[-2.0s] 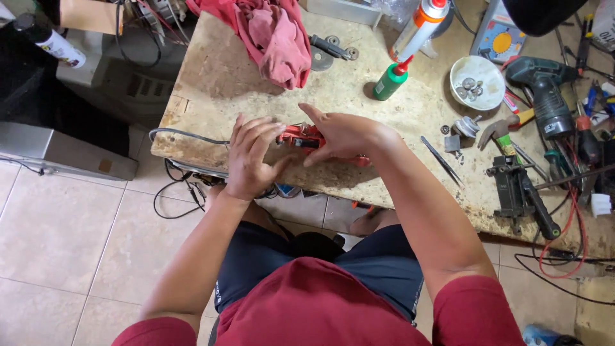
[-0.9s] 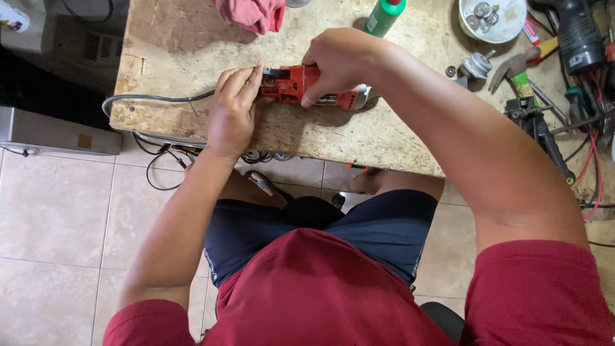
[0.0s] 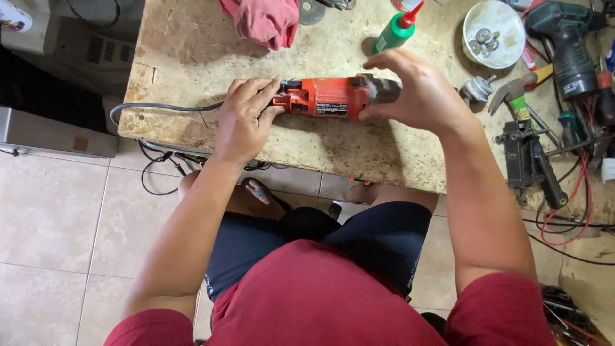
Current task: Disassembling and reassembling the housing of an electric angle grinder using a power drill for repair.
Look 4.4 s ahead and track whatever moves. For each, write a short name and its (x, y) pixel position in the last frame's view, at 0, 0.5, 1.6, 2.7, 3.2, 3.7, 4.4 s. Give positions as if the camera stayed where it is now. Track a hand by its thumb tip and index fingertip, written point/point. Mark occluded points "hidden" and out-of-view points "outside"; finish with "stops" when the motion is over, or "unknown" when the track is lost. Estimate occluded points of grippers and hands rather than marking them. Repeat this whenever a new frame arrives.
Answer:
left hand: (279, 105)/(278, 77) (284, 108)/(279, 81) (283, 111)/(276, 88) (282, 111)/(276, 92) (285, 114)/(281, 95) stops
right hand: (360, 120)/(368, 69) (360, 122)/(367, 78) (358, 126)/(365, 79) (360, 134)/(368, 71) (360, 129)/(365, 81) (360, 129)/(364, 82) (360, 127)/(364, 86)

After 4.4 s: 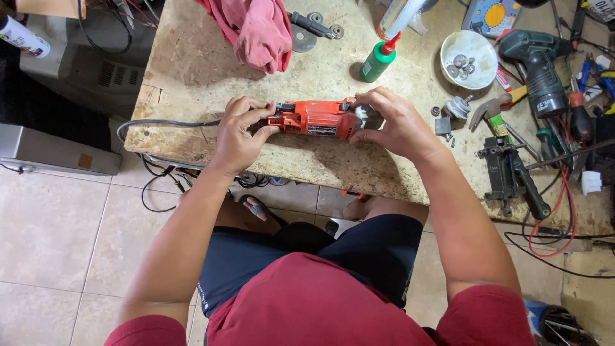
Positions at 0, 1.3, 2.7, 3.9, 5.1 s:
left hand: (280, 128)/(277, 111) (278, 128)/(268, 97) (278, 129)/(270, 102) (278, 128)/(264, 93) (283, 130)/(271, 108)

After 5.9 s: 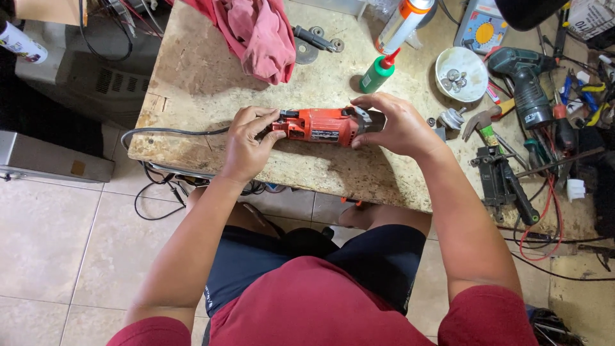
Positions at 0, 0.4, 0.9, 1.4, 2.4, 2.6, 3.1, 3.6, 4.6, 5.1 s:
right hand: (352, 148)/(355, 102) (351, 148)/(353, 109) stops

